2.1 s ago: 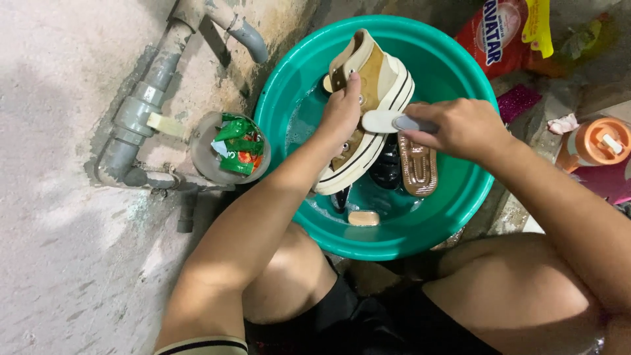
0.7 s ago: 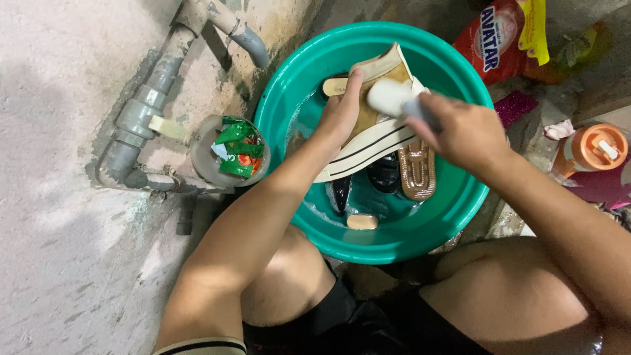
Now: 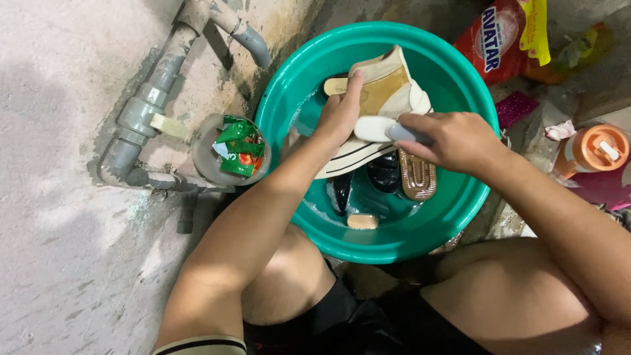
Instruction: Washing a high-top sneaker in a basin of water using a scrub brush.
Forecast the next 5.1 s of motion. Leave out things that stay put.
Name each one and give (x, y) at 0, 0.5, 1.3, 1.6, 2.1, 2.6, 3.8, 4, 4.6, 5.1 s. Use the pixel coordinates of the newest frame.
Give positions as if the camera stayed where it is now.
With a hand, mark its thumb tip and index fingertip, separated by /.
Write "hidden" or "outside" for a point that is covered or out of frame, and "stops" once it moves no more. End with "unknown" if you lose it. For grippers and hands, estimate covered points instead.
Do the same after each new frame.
tan and cream high-top sneaker: (377, 113) (378, 113) (373, 86) (361, 69) (338, 61) (350, 82) (371, 100) stops
white scrub brush with gray grip: (390, 131) (431, 91) (410, 172) hidden hidden hidden (403, 106) (379, 140) (398, 129) (419, 95)
left hand: (365, 72)/(356, 104) (365, 69)/(368, 111) (373, 92)/(369, 89) (353, 68)/(357, 68) (323, 44)/(341, 58) (341, 63)/(343, 55) (361, 68)/(370, 103) (355, 69)/(364, 100) (361, 68)/(359, 96) (369, 69)/(362, 95)
right hand: (400, 142)/(401, 120) (430, 106)/(445, 85) (432, 171)/(434, 171) (377, 147)/(369, 138) (351, 128)/(351, 125) (392, 116)/(393, 125) (413, 119)/(421, 101) (392, 153)/(391, 131) (404, 146)/(415, 130) (416, 115)/(435, 108)

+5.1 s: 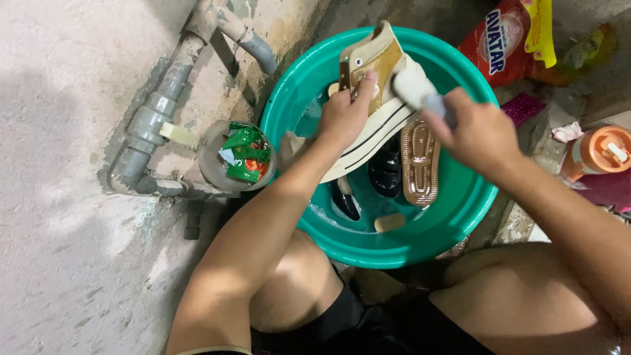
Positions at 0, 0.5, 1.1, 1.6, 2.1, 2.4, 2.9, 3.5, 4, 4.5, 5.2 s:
tan and cream high-top sneaker: (379, 104) (381, 95) (379, 93) (382, 94) (388, 93) (395, 92) (404, 98) (388, 120) (387, 150) (374, 133) (371, 131)
white scrub brush with gray grip: (426, 99) (399, 128) (404, 131) (466, 81) (477, 79) (484, 88) (468, 100) (419, 123) (418, 119) (400, 135) (397, 122)
left hand: (377, 73)/(369, 99) (359, 64)/(367, 93) (353, 65)/(364, 94) (355, 67)/(361, 98) (355, 64)/(362, 67) (351, 65)/(363, 56) (381, 59)/(386, 69) (390, 72)/(415, 104) (390, 91)/(375, 127) (368, 84)/(366, 118) (364, 71)/(367, 99)
right hand: (423, 118)/(443, 111) (410, 145)/(422, 129) (417, 148)/(424, 129) (462, 98)/(480, 102) (492, 82)/(480, 114) (504, 92)/(473, 131) (449, 132)/(436, 121) (395, 163)/(408, 142) (413, 136)/(438, 126) (411, 150)/(421, 132) (406, 140)/(428, 134)

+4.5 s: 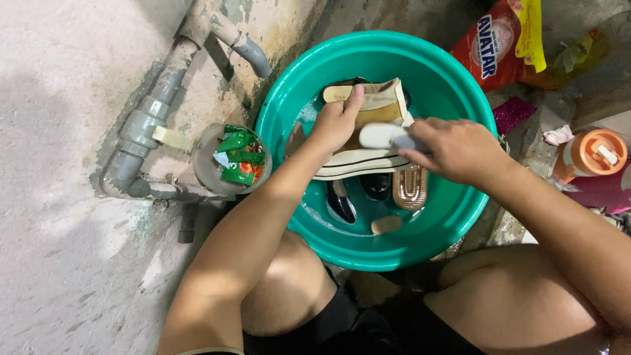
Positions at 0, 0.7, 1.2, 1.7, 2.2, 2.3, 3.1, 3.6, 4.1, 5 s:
tan and cream high-top sneaker: (367, 136) (364, 134) (361, 132) (348, 125) (341, 125) (339, 119) (353, 132) (352, 142) (383, 152) (420, 81)
white scrub brush with gray grip: (392, 138) (389, 126) (403, 143) (418, 171) (400, 194) (386, 203) (325, 206) (423, 106) (442, 85) (493, 46)
left hand: (360, 88)/(359, 121) (356, 76)/(359, 102) (377, 101)/(361, 110) (359, 114)/(342, 120) (336, 98)/(336, 104) (335, 94)/(328, 86) (364, 94)/(337, 122) (350, 112)/(341, 124) (428, 128)/(389, 137) (412, 142)/(379, 144)
right hand: (403, 153)/(413, 135) (398, 143)/(420, 137) (416, 160)/(428, 147) (442, 179)/(434, 161) (418, 189)/(412, 182) (397, 200)/(396, 187) (338, 209)/(343, 209) (440, 100)/(444, 103) (418, 104)/(432, 119) (427, 79)/(464, 84)

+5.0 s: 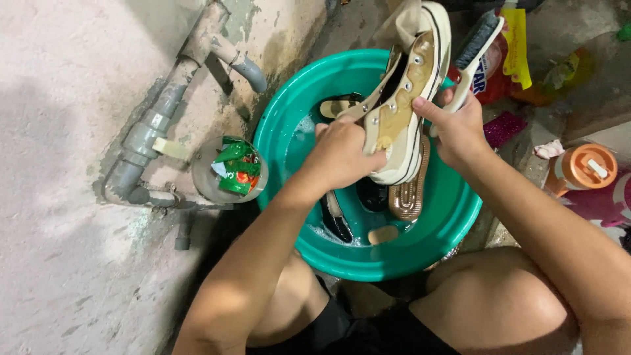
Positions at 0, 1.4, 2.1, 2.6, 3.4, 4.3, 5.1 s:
tan and cream high-top sneaker: (402, 99) (371, 132) (355, 139) (352, 135) (330, 96) (333, 130) (339, 137)
white scrub brush with gray grip: (469, 67) (406, 109) (386, 154) (379, 157) (357, 165) (394, 127) (354, 183)
left hand: (394, 156)/(364, 157) (373, 93)/(384, 110) (357, 86)/(364, 111) (362, 88)/(361, 98) (362, 101)/(330, 106) (341, 91)/(325, 119) (340, 82)/(351, 106)
right hand: (410, 97)/(445, 101) (383, 143)/(416, 123) (396, 165)/(419, 155) (390, 173)/(407, 157) (367, 161)/(377, 162) (412, 122)/(419, 133) (359, 191)/(379, 184)

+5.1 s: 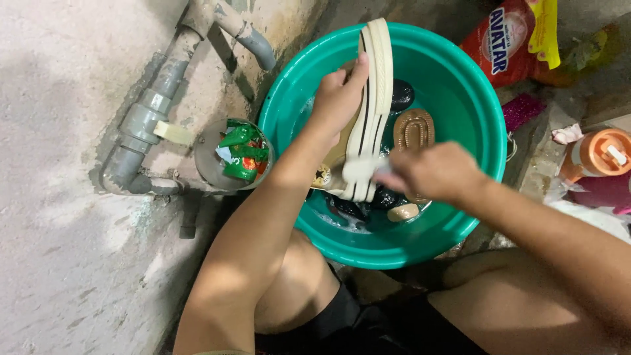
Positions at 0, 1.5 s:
tan and cream high-top sneaker: (360, 120) (376, 106)
white scrub brush with gray grip: (373, 170) (393, 136)
left hand: (364, 57)/(374, 85) (376, 57)/(396, 81)
right hand: (379, 179)/(399, 171) (394, 150)/(427, 141)

